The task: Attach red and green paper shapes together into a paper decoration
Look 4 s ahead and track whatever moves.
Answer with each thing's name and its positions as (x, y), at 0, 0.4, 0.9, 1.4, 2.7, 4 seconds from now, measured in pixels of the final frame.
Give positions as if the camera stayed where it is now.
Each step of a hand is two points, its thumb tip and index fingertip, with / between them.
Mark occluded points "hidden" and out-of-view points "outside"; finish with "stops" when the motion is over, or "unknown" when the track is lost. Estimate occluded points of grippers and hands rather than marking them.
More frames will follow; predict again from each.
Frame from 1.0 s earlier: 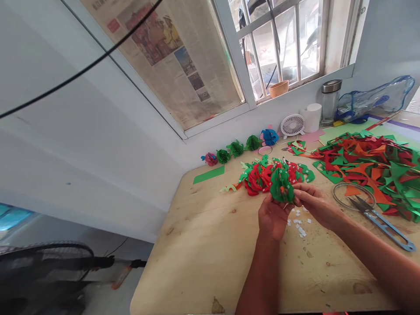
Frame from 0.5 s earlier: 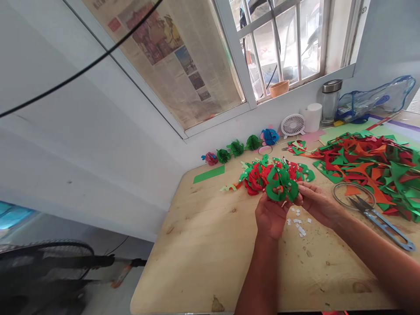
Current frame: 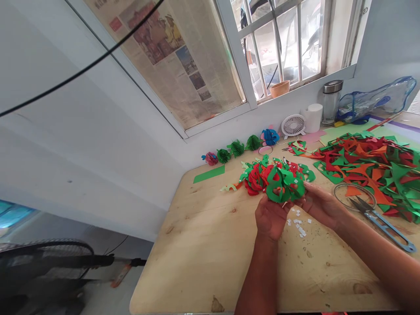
left hand: (266, 193)/(277, 190) (272, 194)/(283, 190) (289, 197)/(288, 195) (287, 196)/(287, 194) (293, 201)/(290, 194) (291, 199)/(288, 191)
right hand: (302, 182)/(301, 188) (302, 184)/(300, 190) (296, 187)/(294, 195) (294, 190)/(292, 189) (292, 188)/(299, 199) (293, 188)/(293, 195)

